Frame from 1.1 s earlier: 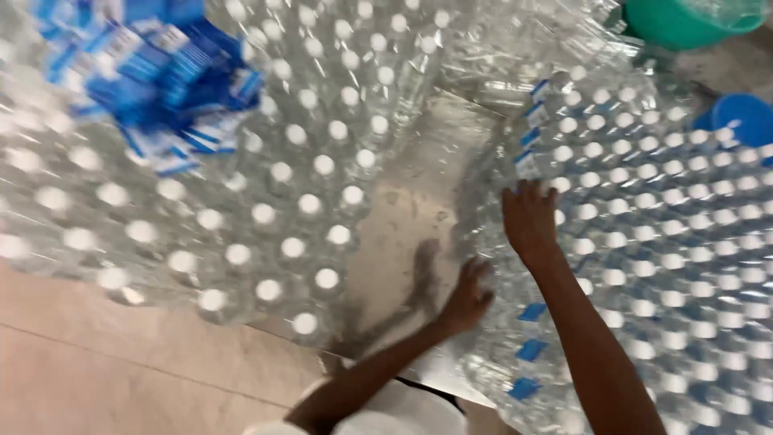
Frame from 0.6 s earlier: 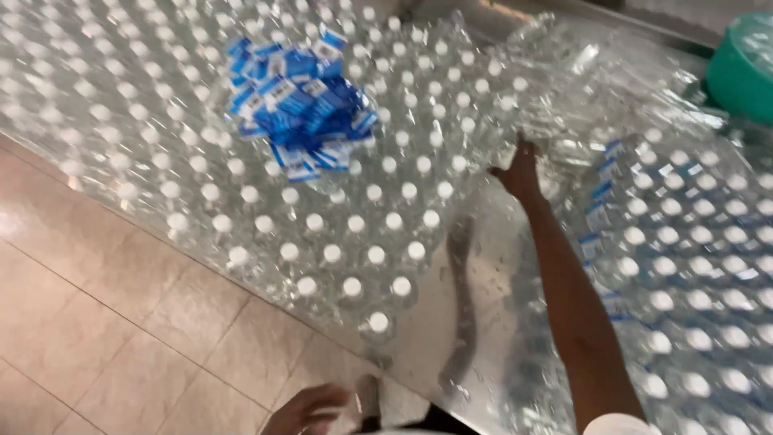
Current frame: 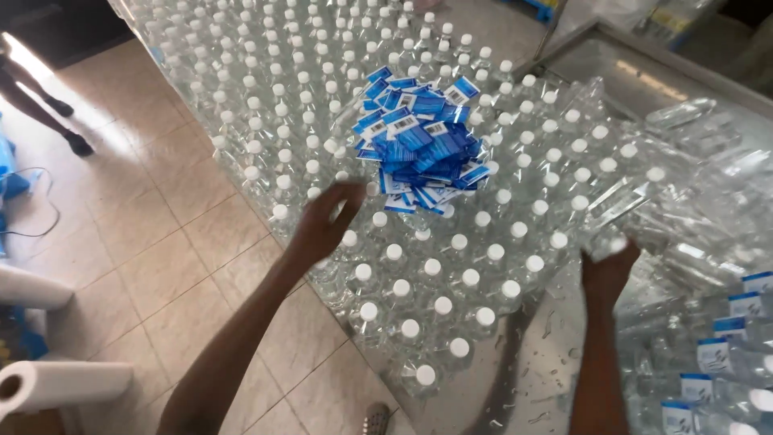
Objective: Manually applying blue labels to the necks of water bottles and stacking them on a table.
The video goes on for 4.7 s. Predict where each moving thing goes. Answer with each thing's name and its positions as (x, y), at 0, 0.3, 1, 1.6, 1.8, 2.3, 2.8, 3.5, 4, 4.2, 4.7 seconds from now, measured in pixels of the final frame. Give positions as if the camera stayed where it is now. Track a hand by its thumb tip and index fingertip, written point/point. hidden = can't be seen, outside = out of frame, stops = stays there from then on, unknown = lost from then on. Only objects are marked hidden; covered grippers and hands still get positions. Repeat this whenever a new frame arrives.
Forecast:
clear water bottle with white cap: (618, 208) (534, 357) (532, 380) (529, 400) (529, 408) (529, 408) (529, 408) (529, 408) (529, 408) outside (541, 427)
blue and white label sleeve: hidden (424, 128) (477, 167) (535, 408) (486, 420) outside outside outside outside outside (571, 421)
left hand: (361, 205)/(369, 191) (432, 137)/(431, 131) (460, 180)/(460, 165) (529, 377)/(539, 382) (520, 407)/(502, 407) (569, 434)/outside (571, 417)/outside (494, 424)/(506, 421) outside outside/(547, 418) (563, 411)/(557, 407)
right hand: (582, 250)/(628, 239) (535, 299)/(588, 296) unknown

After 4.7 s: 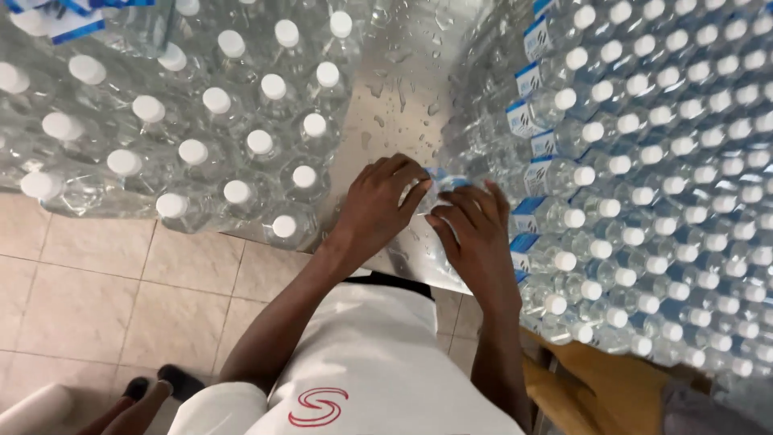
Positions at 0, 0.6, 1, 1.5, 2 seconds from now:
blue and white label sleeve: (440, 187) (429, 184) (424, 182) stops
left hand: (430, 184)/(425, 182) (415, 189)/(415, 187) (411, 188)/(418, 172) (410, 201)/(413, 158) (407, 202)/(406, 163)
right hand: (425, 216)/(435, 211) (435, 191)/(451, 203) (429, 203)/(439, 207) (450, 186)/(453, 161) (447, 196)/(445, 174)

